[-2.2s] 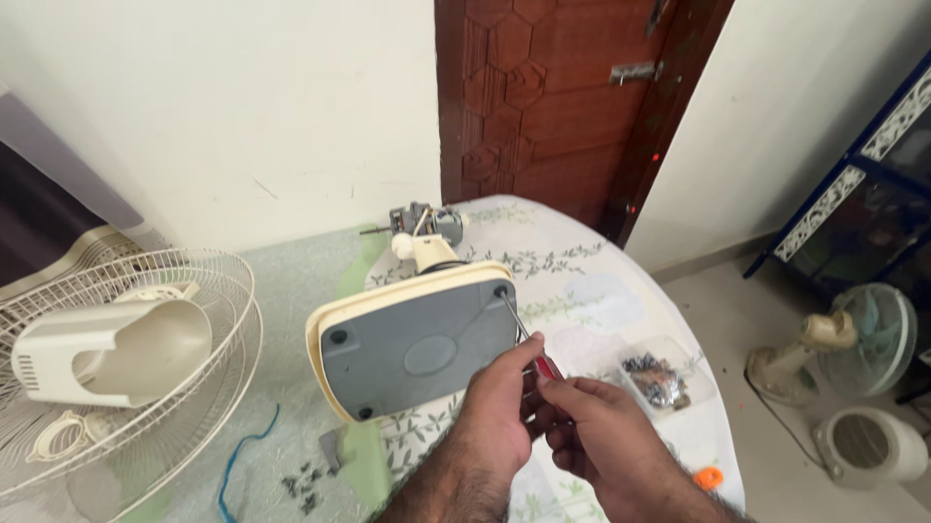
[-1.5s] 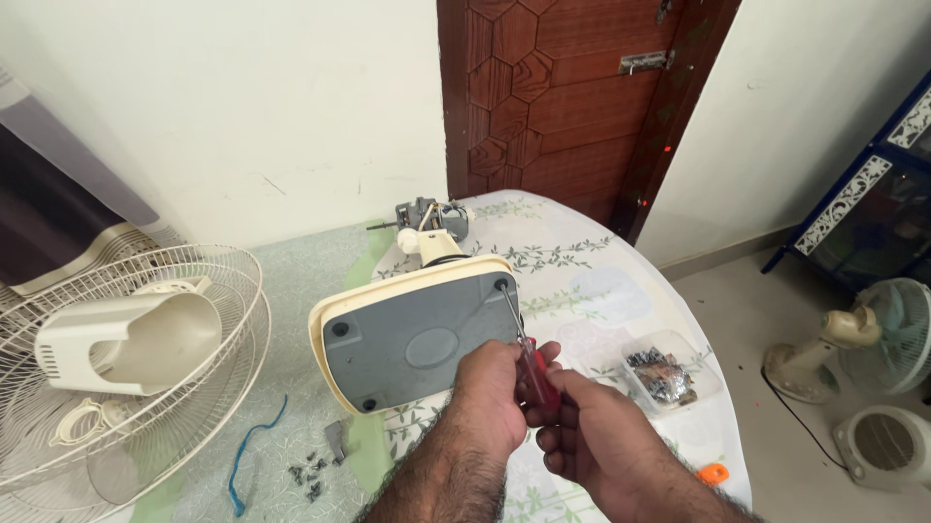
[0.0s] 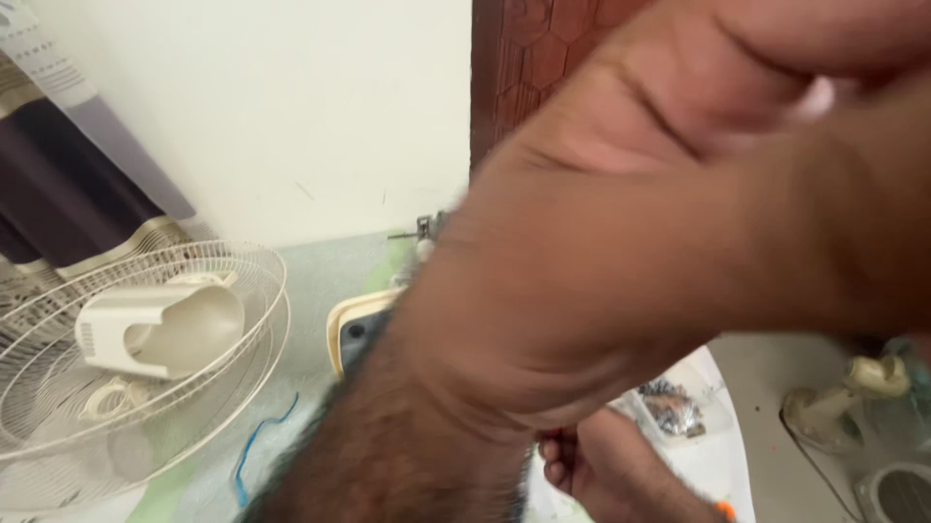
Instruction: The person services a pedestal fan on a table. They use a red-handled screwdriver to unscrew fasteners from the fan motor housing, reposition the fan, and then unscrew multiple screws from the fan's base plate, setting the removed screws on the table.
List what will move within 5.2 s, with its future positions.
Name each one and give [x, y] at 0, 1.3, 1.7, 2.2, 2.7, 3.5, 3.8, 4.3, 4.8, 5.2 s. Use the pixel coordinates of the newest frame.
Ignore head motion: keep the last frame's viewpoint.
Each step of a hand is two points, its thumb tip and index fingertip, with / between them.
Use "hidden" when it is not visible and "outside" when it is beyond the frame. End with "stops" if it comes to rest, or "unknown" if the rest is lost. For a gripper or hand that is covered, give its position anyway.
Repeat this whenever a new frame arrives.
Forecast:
red-handled screwdriver: hidden [539, 383] [539, 377] [540, 382] [543, 376] [538, 389] [533, 414] [537, 419] [535, 418] [545, 410]
screw with black rubber foot: hidden hidden [517, 303] [517, 305] [517, 301] [509, 314] [502, 332] stops
left hand: outside [529, 277]/[532, 284] [541, 351]/[535, 372] [544, 359]/[544, 364] [534, 350]/[544, 359] [509, 354]/[519, 355] [494, 340]/[503, 348] [498, 334]/[505, 342] stops
right hand: [547, 397]/[539, 413] [548, 406]/[535, 415] [534, 401]/[547, 414] [571, 377]/[551, 403] [551, 381]/[548, 403] [552, 402]/[539, 416] [535, 430]/[538, 440] [535, 437]/[541, 441] [540, 429]/[531, 444] [544, 424]/[546, 438]

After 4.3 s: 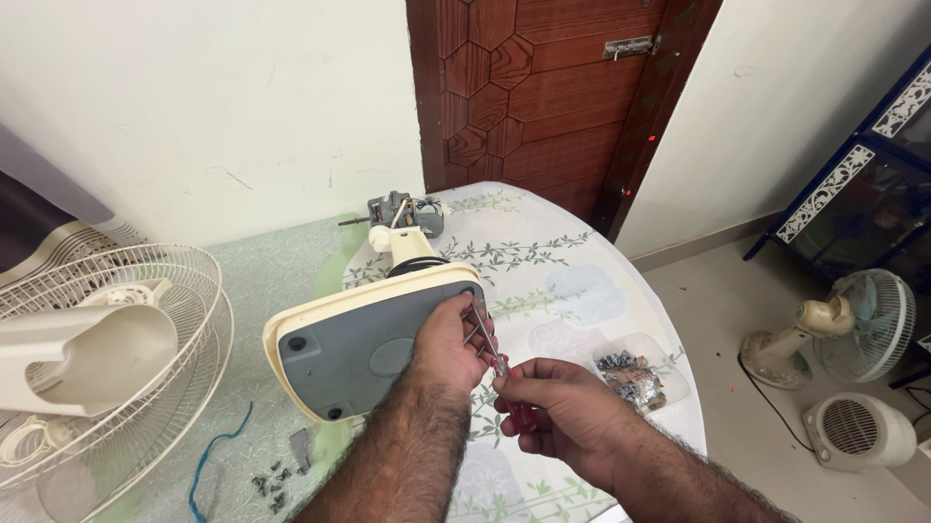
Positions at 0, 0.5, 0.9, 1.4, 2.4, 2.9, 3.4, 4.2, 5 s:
red-handled screwdriver: [502, 368] [499, 367] [508, 360] [508, 363] [509, 378] [513, 358] [469, 404] [473, 403] [460, 372]
screw with black rubber foot: [468, 293] [468, 290] [471, 290] [469, 294] [465, 300] [450, 331] [380, 423] [342, 432] [328, 434]
left hand: [465, 297]/[473, 304] [467, 294]/[474, 301] [465, 297]/[477, 303] [459, 292]/[477, 304] [458, 298]/[474, 310] [444, 333]/[453, 343] [380, 416]/[388, 428] [361, 433]/[379, 439] [389, 344]/[379, 346]
right hand: [500, 383]/[506, 386] [503, 376]/[498, 389] [507, 371]/[510, 383] [514, 366]/[499, 386] [508, 397]/[511, 396] [508, 372]/[514, 378] [461, 416]/[468, 421] [464, 414]/[470, 422] [460, 369]/[456, 393]

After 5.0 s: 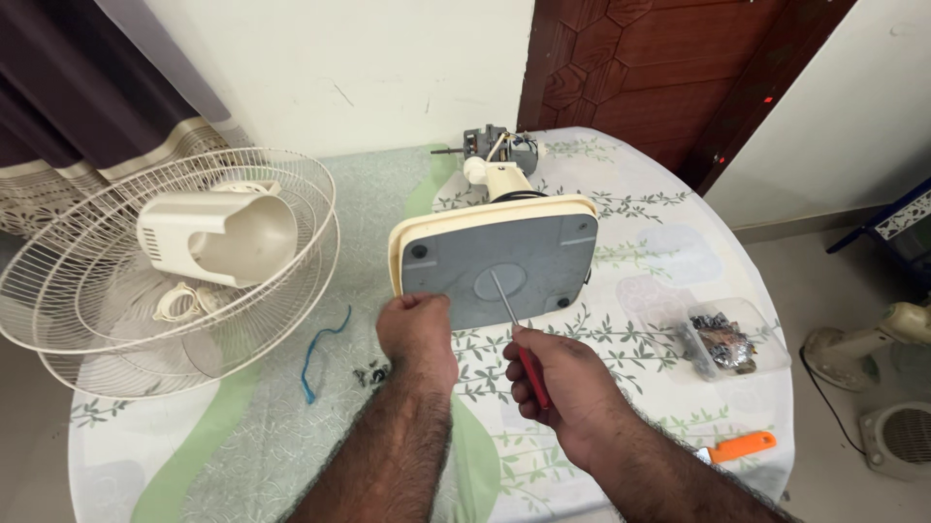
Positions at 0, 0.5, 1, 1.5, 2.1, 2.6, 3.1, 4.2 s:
red-handled screwdriver: [519, 337] [473, 324] [475, 330] [467, 339] [462, 341] [467, 328] [467, 319] [470, 315]
left hand: [445, 298]/[434, 297] [434, 270]/[404, 212] [453, 271]/[440, 226] [456, 274]/[445, 226] [456, 275]/[449, 230] [442, 264]/[424, 228] [469, 281]/[483, 294] [494, 287]/[498, 310]
right hand: [520, 335]/[512, 358] [476, 323]/[465, 348] [477, 326]/[460, 356] [474, 333]/[447, 362] [475, 334]/[440, 364] [482, 325]/[451, 350] [480, 306]/[442, 341] [455, 333]/[467, 342]

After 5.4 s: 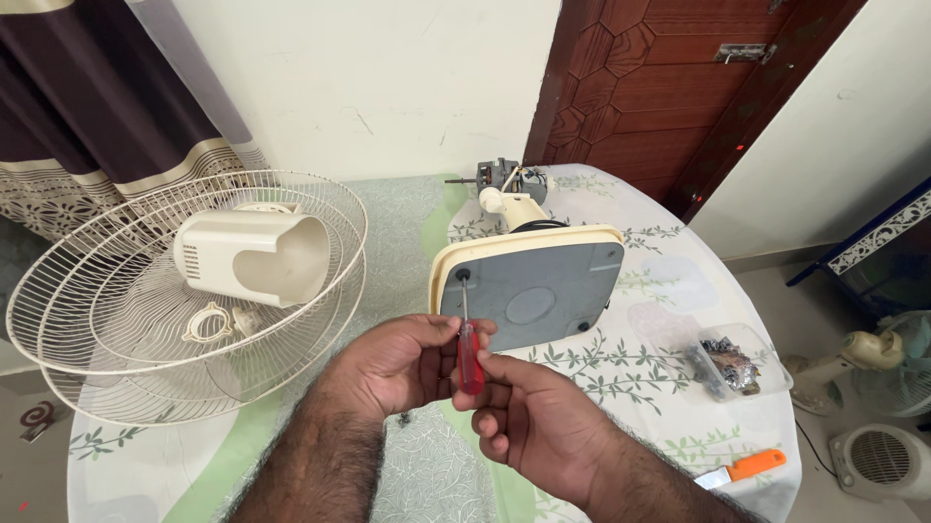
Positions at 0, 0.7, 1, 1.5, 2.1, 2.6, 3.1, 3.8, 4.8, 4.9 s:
left hand: [458, 317]/[487, 330] [478, 316]/[468, 345] [466, 319]/[476, 334] [461, 321]/[479, 328] [469, 310]/[469, 339] [459, 324]/[477, 330] [478, 318]/[469, 336] [463, 329]/[475, 329] stops
right hand: [488, 355]/[467, 379] [473, 355]/[488, 388] [485, 335]/[469, 387] [491, 354]/[479, 378] [498, 334]/[469, 389] [490, 354]/[476, 381] [490, 342]/[499, 382] [498, 355]/[476, 377] [499, 352]/[462, 383] [499, 353]/[464, 380]

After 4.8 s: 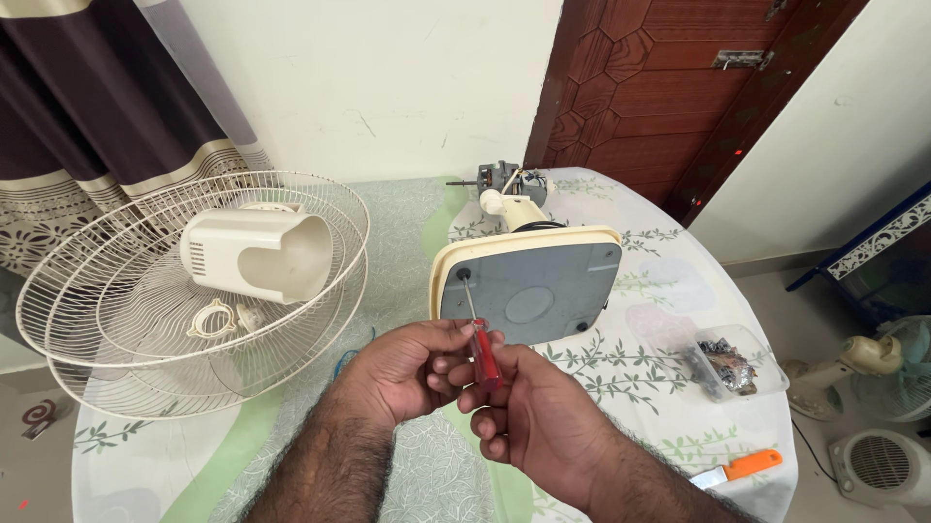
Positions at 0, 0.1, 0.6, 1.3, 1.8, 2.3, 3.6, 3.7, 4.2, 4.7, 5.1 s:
left hand: [470, 325]/[481, 330] [465, 329]/[479, 328] [476, 312]/[473, 340] [462, 330]/[478, 322] [474, 304]/[470, 341] [465, 321]/[486, 335] [465, 326]/[487, 320] [461, 324]/[478, 323] [476, 317]/[471, 341] [466, 329]/[484, 326] [475, 310]/[472, 342]
right hand: [499, 350]/[462, 381] [498, 351]/[464, 378] [484, 336]/[494, 379] [497, 343]/[470, 377] [488, 334]/[492, 377] [503, 348]/[467, 383] [506, 352]/[472, 379] [501, 350]/[477, 377] [481, 345]/[479, 385] [498, 356]/[469, 389] [479, 347]/[486, 389]

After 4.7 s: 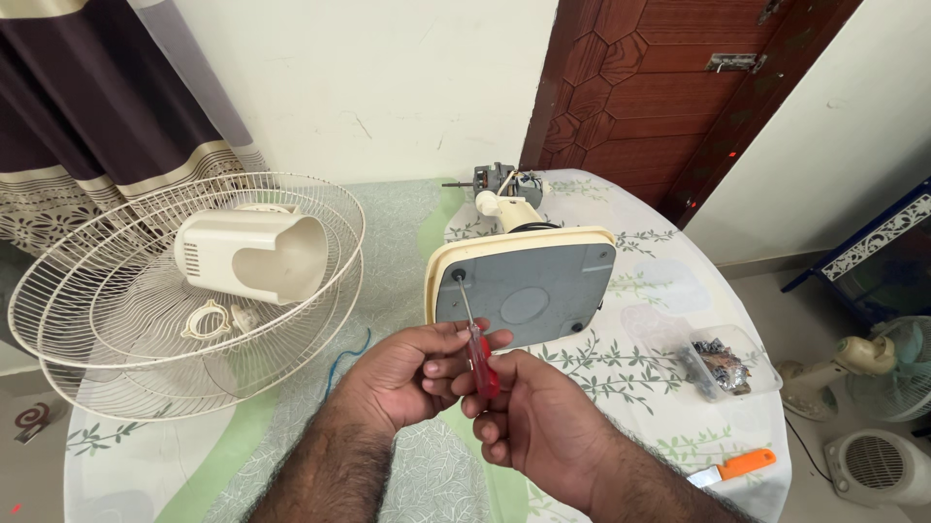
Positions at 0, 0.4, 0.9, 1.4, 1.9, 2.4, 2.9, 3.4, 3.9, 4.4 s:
left hand: [462, 331]/[480, 327] [472, 312]/[468, 344] [465, 326]/[480, 331] [462, 313]/[470, 335] [468, 330]/[479, 339] [459, 337]/[469, 341] [478, 332]/[474, 347] [463, 345]/[486, 335] [469, 345]/[487, 331] [474, 332]/[469, 344]
right hand: [495, 358]/[466, 390] [476, 349]/[483, 391] [500, 337]/[458, 384] [488, 358]/[487, 384] [509, 333]/[481, 386] [489, 352]/[493, 390] [481, 356]/[496, 396] [490, 367]/[479, 400] [497, 347]/[480, 405] [481, 369]/[491, 398]

